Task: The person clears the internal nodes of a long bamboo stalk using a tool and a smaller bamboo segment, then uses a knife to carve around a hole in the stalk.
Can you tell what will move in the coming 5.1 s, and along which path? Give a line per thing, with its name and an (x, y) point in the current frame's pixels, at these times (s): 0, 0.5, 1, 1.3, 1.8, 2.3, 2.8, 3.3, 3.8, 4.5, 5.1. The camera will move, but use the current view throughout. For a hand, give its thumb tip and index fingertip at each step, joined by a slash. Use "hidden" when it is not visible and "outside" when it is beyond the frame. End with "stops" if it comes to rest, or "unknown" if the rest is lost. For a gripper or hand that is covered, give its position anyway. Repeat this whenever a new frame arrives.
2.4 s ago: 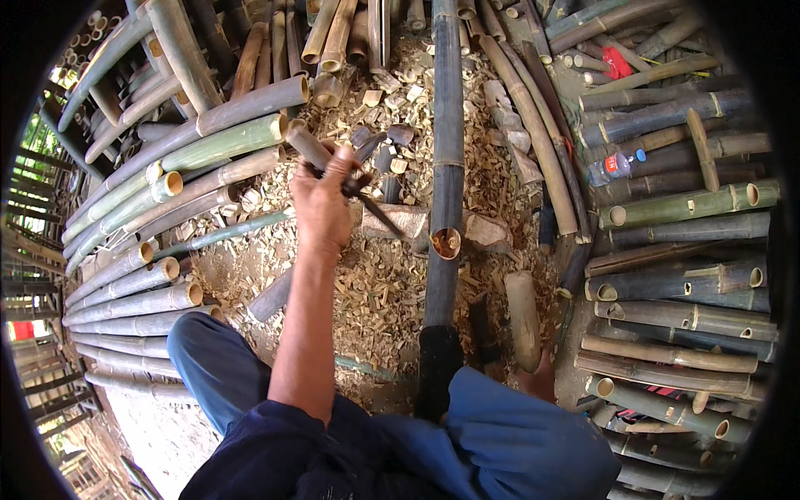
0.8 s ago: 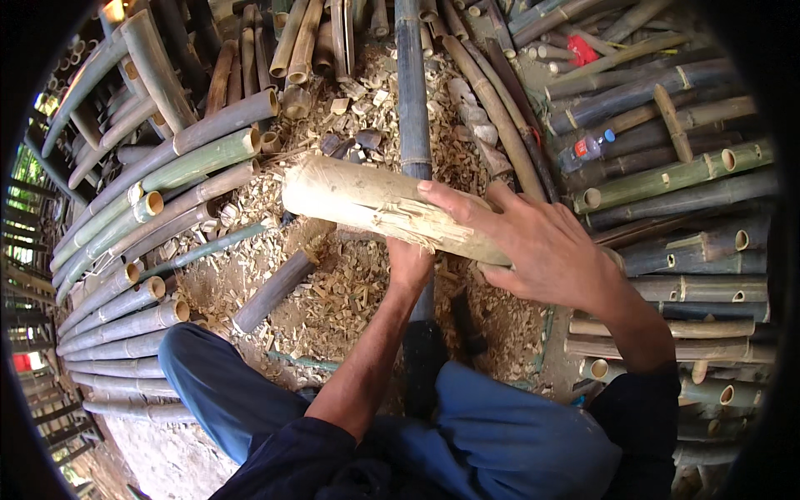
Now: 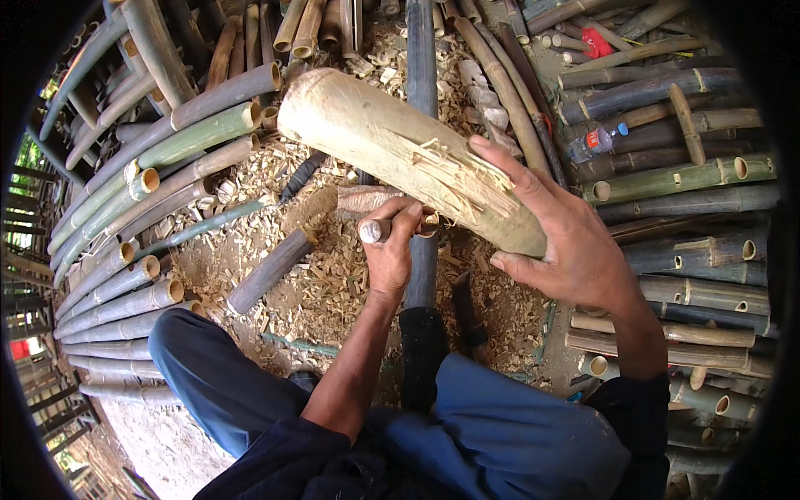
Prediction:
pale wooden club mallet: (444, 175) (421, 184) (580, 232) (605, 263) (537, 230) (598, 237) (551, 254) (527, 281) (516, 276) (550, 264) (573, 214)
metal chisel: (372, 231) (440, 244) (483, 254) (506, 238) (491, 237) (504, 174) (303, 165) (250, 251) stops
short bamboo segment: (270, 271) (270, 271) (270, 271) (270, 271) (270, 271) (270, 271) (270, 271) (270, 272) (310, 225) (462, 200) (415, 231)
left hand: (417, 211)/(422, 212) (428, 195)/(413, 183) (498, 273)/(494, 258) (500, 249)/(497, 237) (489, 240)/(493, 227) (513, 196)/(503, 202) (322, 159)/(312, 160) (293, 270)/(275, 243) (286, 199)/(327, 179) (453, 241)/(487, 187) (434, 218)/(468, 168)
right hand: (511, 261)/(486, 149) (506, 251)/(444, 161) (554, 297)/(594, 230) (547, 315)/(589, 269) (513, 305)/(561, 239) (562, 281)/(602, 243) (527, 294)/(569, 245) (519, 321)/(547, 293) (513, 323)/(540, 292) (532, 305)/(555, 270) (544, 305)/(610, 221)

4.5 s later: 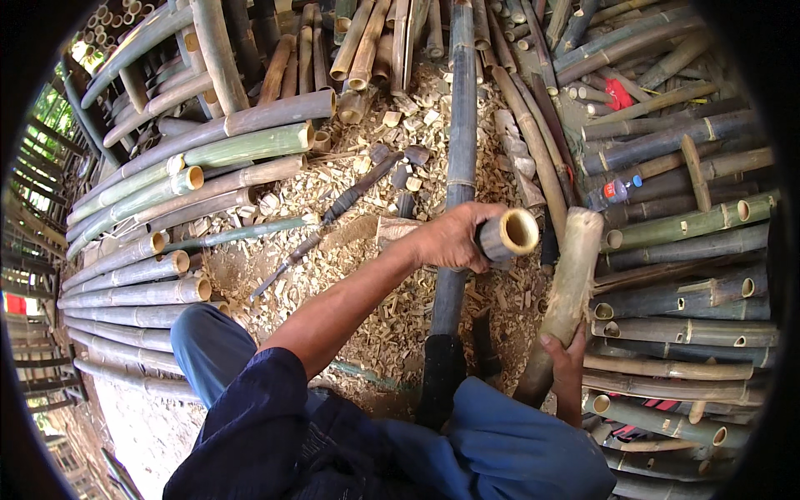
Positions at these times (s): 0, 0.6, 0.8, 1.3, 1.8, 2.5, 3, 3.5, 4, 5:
pale wooden club mallet: (565, 300) (581, 257) (530, 260) (503, 251) (557, 315) (539, 310) stops
short bamboo segment: (502, 237) (466, 258) (466, 258) (466, 258) (495, 255) (466, 252) (469, 251) (475, 249) (465, 252) (516, 329)
curved knife with wooden handle: (485, 346) (485, 346) (485, 346) (485, 346) (485, 346) (491, 325) (483, 285) (512, 296) (478, 229) hidden
left hand: (484, 274)/(518, 228) (472, 252)/(503, 211) (446, 208)/(477, 181) (386, 221)/(392, 207) (482, 293)/(494, 240) (434, 287)/(434, 232) (441, 286)/(441, 232) (460, 285)/(451, 229) (460, 290)/(448, 235) (518, 333)/(524, 294)
right hand: (547, 337)/(568, 308) (561, 329)/(619, 261) (540, 322)/(595, 268) (518, 316)/(564, 243) (526, 343)/(557, 319) (494, 322)/(489, 317) (483, 280)/(483, 285) (505, 278)/(499, 284) (469, 229)/(485, 235) (479, 334)/(491, 321)

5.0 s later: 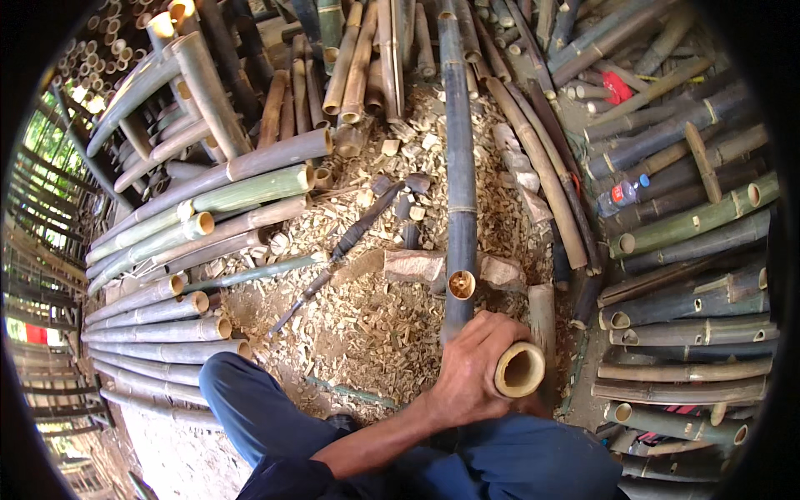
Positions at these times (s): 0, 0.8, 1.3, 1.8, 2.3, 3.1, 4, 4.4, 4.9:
long dark bamboo stalk with a hole: (461, 210) (461, 210) (458, 209) (462, 206) (458, 205) (456, 206) (444, 204) (451, 210) (458, 209)
pale wooden club mallet: (542, 327) (542, 327) (542, 327) (542, 327) (542, 327) (542, 327) (563, 366) (560, 378) (549, 378)
short bamboo segment: (510, 365) (275, 306) stops
curved knife with wooden handle: hidden (489, 349) (494, 341) (527, 250) (517, 249) (516, 237) stops
left hand: (518, 363)/(521, 326) (468, 307)/(458, 305) (471, 295)/(464, 302) (452, 268)/(435, 285) (466, 271)/(426, 287) (472, 280)/(464, 280) (381, 292)/(379, 289) (460, 331)/(444, 328) (463, 334)/(445, 328)
right hand: (494, 353)/(506, 339) (490, 326)/(472, 325) (496, 319)/(479, 314) (521, 269)/(504, 253) (508, 268)/(498, 254) (518, 246)/(514, 222) (550, 406)/(569, 378) (548, 415)/(571, 393) (556, 412)/(578, 390)

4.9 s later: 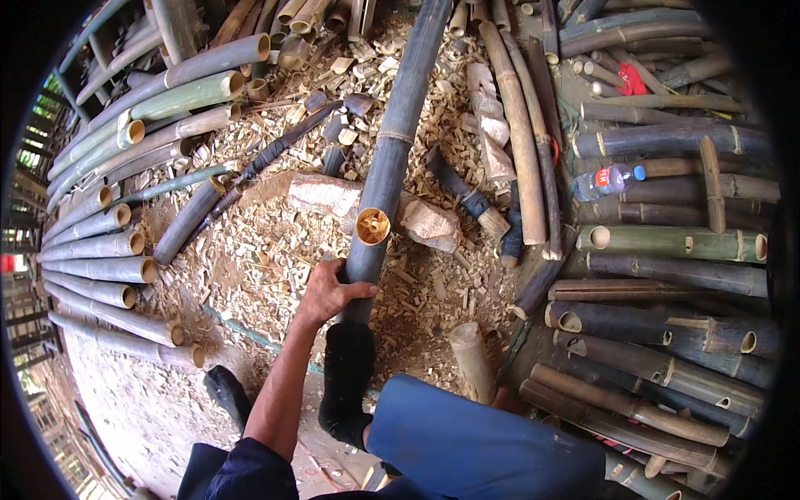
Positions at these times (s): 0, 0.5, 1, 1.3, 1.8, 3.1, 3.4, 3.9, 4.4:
long dark bamboo stalk with a hole: (395, 140) (387, 145) (387, 145) (408, 149) (328, 146) (320, 171) (341, 117) (353, 115) (341, 140)
long knife with black handle: (512, 225) (512, 225) (512, 225) (512, 225) (512, 225) (516, 218) (503, 254) (402, 296) (307, 322)
left hand: (374, 291)/(359, 279) (291, 309)/(296, 307) (311, 353)/(296, 338) (367, 378)/(330, 357) (275, 440)/(236, 400) (311, 405)/(284, 394) (325, 384)/(302, 370) (327, 370)/(294, 356) (326, 370)/(298, 361)
right hand: (475, 407)/(505, 390) (488, 401)/(517, 382) (489, 404)/(516, 383) (469, 389)/(498, 368) (467, 355)/(497, 329) (502, 242)/(520, 227) (519, 279)/(500, 267) (407, 314)/(403, 299) (342, 335)/(363, 318)

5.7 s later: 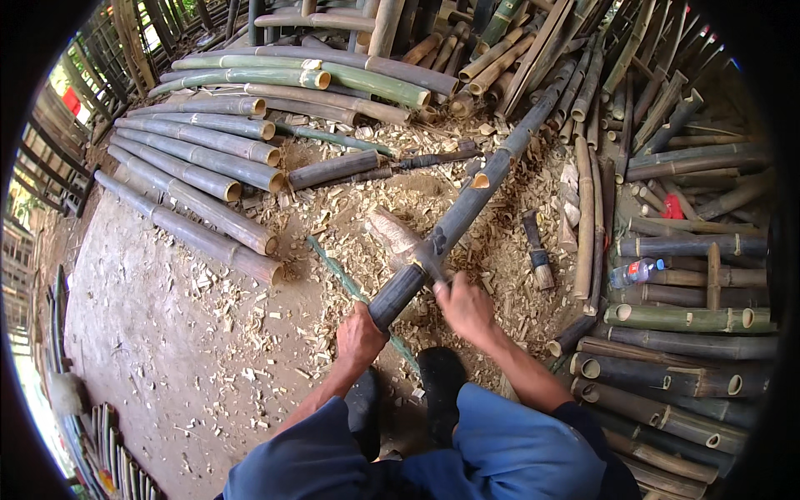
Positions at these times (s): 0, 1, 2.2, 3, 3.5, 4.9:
long dark bamboo stalk with a hole: (495, 169) (497, 168) (488, 168) (489, 170) (485, 173) (480, 180)
long knife with black handle: (431, 265) (409, 290) (419, 278) (397, 293) (404, 285) (419, 285)
left hand: (380, 328)/(363, 315) (390, 335)/(385, 327) (389, 335)/(371, 319) (392, 338)/(385, 327) stops
right hand: (435, 288)/(451, 290) (429, 295)/(448, 293) (436, 290)/(450, 290) (424, 297)/(442, 292) (421, 299)/(439, 291) (430, 291)/(446, 288)

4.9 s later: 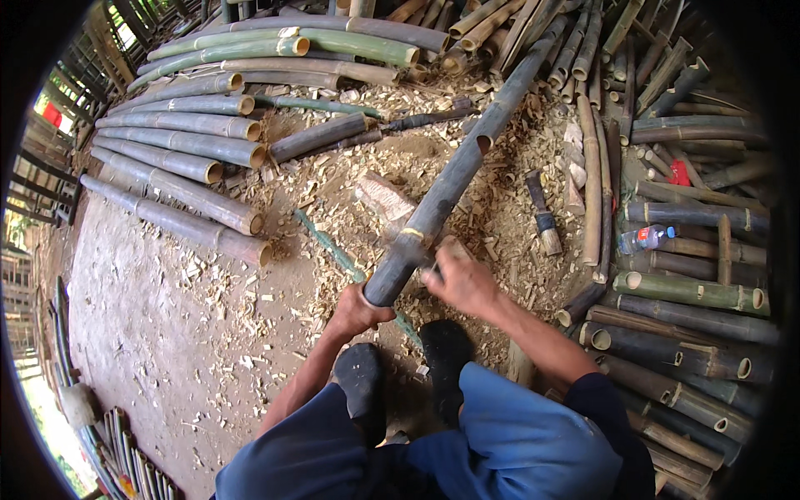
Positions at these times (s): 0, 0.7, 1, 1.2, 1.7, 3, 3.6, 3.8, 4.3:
long dark bamboo stalk with a hole: (480, 140) (493, 131) (469, 149) (474, 158) (462, 159) (458, 182) stops
long knife with black handle: (419, 255) (509, 234) (501, 270) (494, 253) (441, 262) (452, 206) (446, 187) (451, 181) (499, 182)
left hand: (391, 315)/(382, 302) (375, 352)/(351, 330) (345, 378)/(325, 352) (360, 361)/(329, 317) (392, 285)/(373, 263) (402, 290)/(379, 269) stops
right hand: (431, 262)/(448, 257) (488, 249)/(497, 252) (479, 290)/(485, 290) (471, 281)/(481, 283) (424, 288)/(437, 276) (473, 223)/(483, 212) (475, 208)/(481, 206) (481, 204)/(487, 206) (496, 199)/(502, 199)

